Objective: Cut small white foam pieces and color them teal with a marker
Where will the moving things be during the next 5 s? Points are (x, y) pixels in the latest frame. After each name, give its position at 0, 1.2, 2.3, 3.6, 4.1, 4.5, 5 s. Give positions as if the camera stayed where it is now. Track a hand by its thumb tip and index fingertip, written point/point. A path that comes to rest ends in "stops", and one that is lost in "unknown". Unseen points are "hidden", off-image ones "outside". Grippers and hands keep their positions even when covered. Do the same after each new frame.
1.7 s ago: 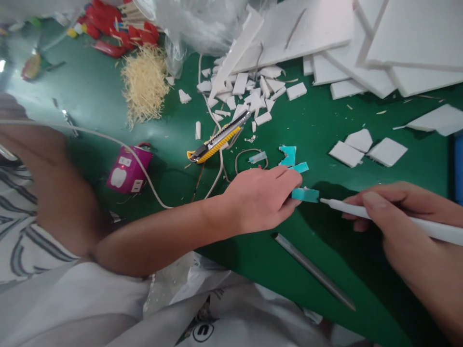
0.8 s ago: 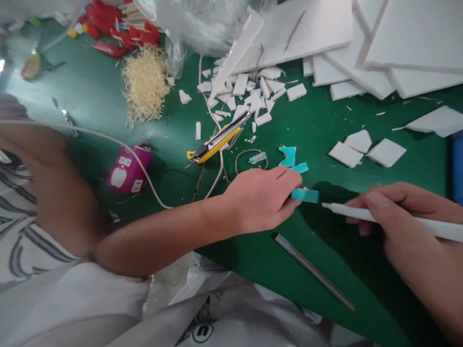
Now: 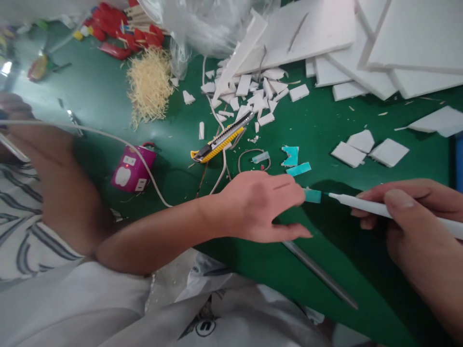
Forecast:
white marker with teal tip: (398, 214) (415, 194) (362, 195) (345, 182) stops
gray fine-tip pen: (320, 273) (320, 273) (331, 253) (338, 226) (325, 227) (321, 233) (391, 218)
gray pen cap: (290, 246) (290, 246) hidden (308, 220) (308, 225) (301, 210) (292, 191)
left hand: (308, 232)/(290, 208) (306, 225)/(289, 214) (305, 242)/(293, 235) (319, 230)/(290, 215) (331, 241)/(294, 225) (332, 248)/(292, 230) (293, 195)/(288, 197)
right hand: (377, 192)/(365, 201) (389, 189)/(380, 172) (365, 210)/(346, 200) (338, 227)/(325, 219) (333, 232)/(320, 221) (334, 239)/(321, 229) (368, 214)/(359, 168)

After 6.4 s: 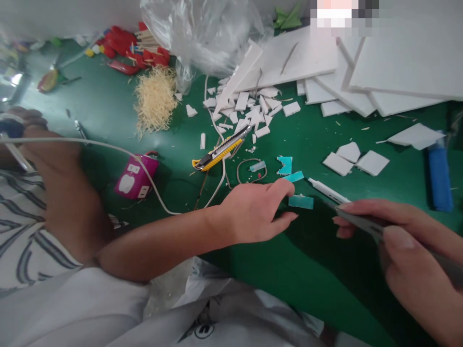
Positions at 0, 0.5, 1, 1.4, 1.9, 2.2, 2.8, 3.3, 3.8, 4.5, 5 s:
gray fine-tip pen: (391, 239) (393, 233) (385, 227) (379, 227) (377, 227) (380, 228) (378, 227) stops
right hand: (376, 219)/(346, 209) (337, 209)/(340, 204) (334, 203)/(335, 205) (339, 217)/(332, 209) (332, 203)/(332, 205) (334, 205)/(335, 206) (332, 203)/(332, 206) (335, 202)/(334, 205) (330, 203)/(332, 205) (332, 200)/(332, 205) (329, 207)/(329, 211)

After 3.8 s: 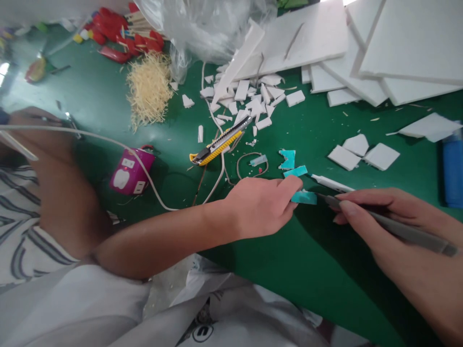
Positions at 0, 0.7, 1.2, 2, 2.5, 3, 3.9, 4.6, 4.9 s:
gray fine-tip pen: (392, 226) (391, 226) (392, 229) (384, 226) (381, 225) (386, 231) (380, 225) (386, 228) (382, 228)
right hand: (340, 199)/(341, 201) (341, 196)/(341, 201) (339, 204)/(337, 208) (338, 202)/(336, 201) (332, 202)/(331, 201) (337, 206)/(336, 211) (335, 202)/(333, 201) (338, 204)/(336, 205) (333, 206)/(331, 203)

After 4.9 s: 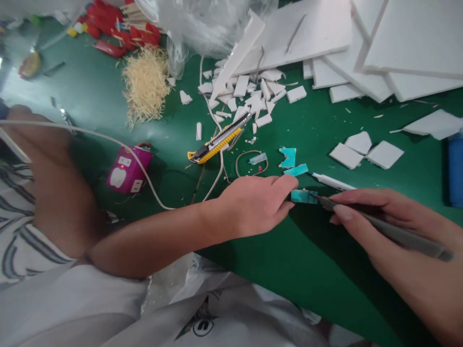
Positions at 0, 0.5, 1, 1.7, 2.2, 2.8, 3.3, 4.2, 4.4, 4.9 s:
gray fine-tip pen: (387, 229) (381, 227) (378, 227) (385, 231) (386, 230) (376, 226) (384, 230) (374, 226) (371, 226) (373, 234)
right hand: (335, 206)/(333, 202) (330, 204)/(328, 201) (328, 204)/(326, 201) (335, 207)/(333, 210) (329, 202)/(329, 204) (328, 205)/(326, 202) (334, 205)/(330, 208) (327, 204)/(325, 200) (323, 202)/(322, 199) (323, 211)/(321, 213)

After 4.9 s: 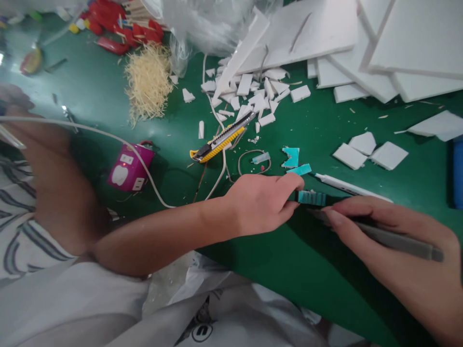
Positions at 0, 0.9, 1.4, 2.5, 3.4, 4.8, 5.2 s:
gray fine-tip pen: (379, 235) (404, 239) (402, 242) (415, 251) (416, 251) (393, 241) (392, 239)
teal notched foam piece: (292, 156) (293, 158) (284, 171) (265, 194) (279, 212) (297, 212) (297, 209)
narrow teal foam strip: (300, 170) (300, 170) (295, 178) stops
left hand: (289, 202)/(292, 190) (276, 173)/(289, 143) (266, 180)/(289, 155) (251, 192)/(272, 177) (272, 210)/(281, 201) (287, 222)/(289, 203) (288, 217)/(289, 204)
right hand: (328, 211)/(326, 213) (353, 215)/(342, 199) (355, 220)/(339, 211) (359, 225)/(343, 216) (362, 223)/(343, 214) (344, 215)/(340, 224) (346, 217)/(341, 224)

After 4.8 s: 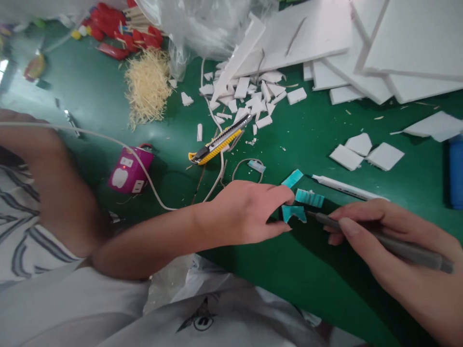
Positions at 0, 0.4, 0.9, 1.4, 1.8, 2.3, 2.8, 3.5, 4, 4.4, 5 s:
gray fine-tip pen: (385, 242) (384, 240) (382, 239) (376, 237) (375, 237) (382, 243) (378, 241) (381, 244) (373, 238) stops
right hand: (337, 216)/(335, 225) (339, 218)/(335, 225) (334, 214)/(329, 218) (330, 217)/(327, 218) (331, 217)/(329, 217) (334, 217)/(331, 222) (333, 217)/(331, 225) (333, 220)/(332, 230) (326, 214)/(324, 216) (322, 213)/(323, 214) (324, 215)/(323, 221)

